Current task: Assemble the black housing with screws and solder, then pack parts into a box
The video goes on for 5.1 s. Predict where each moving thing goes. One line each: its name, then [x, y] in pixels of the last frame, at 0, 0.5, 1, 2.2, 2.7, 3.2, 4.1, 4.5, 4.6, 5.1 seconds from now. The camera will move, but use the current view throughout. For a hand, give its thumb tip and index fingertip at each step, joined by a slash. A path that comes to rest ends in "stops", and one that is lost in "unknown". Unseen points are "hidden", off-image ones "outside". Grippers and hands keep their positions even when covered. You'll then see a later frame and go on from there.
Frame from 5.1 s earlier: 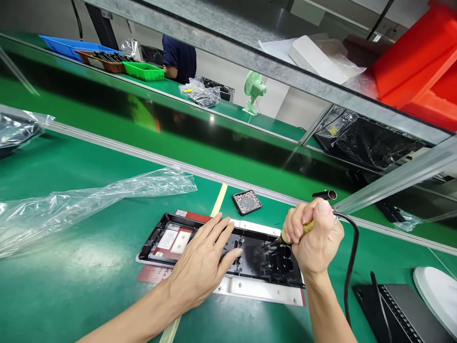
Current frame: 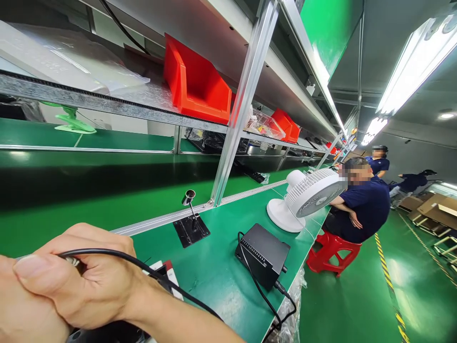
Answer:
yellow-handled soldering iron: hidden hidden [76, 291] [84, 283] [74, 286] [78, 284] [84, 280] [85, 281] [85, 281] [83, 283]

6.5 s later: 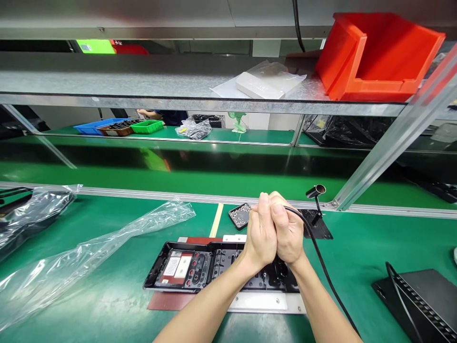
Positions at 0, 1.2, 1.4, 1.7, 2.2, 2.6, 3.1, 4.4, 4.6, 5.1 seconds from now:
left hand: [266, 202]/[276, 206] [266, 203]/[279, 206] [267, 204]/[278, 202] [269, 206]/[276, 198] [268, 204]/[277, 202] [269, 207]/[275, 199] [269, 207]/[275, 200] [271, 208]/[279, 212] [274, 213]/[276, 213] [271, 205]/[281, 209]

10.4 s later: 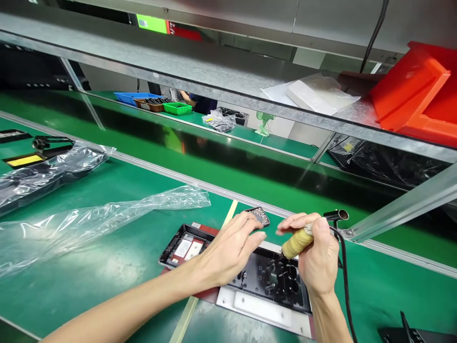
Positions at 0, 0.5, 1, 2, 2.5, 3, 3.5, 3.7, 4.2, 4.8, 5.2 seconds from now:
left hand: [260, 232]/[267, 232] [235, 266]/[235, 238] stops
right hand: [321, 221]/[294, 229] [327, 222]/[305, 245] stops

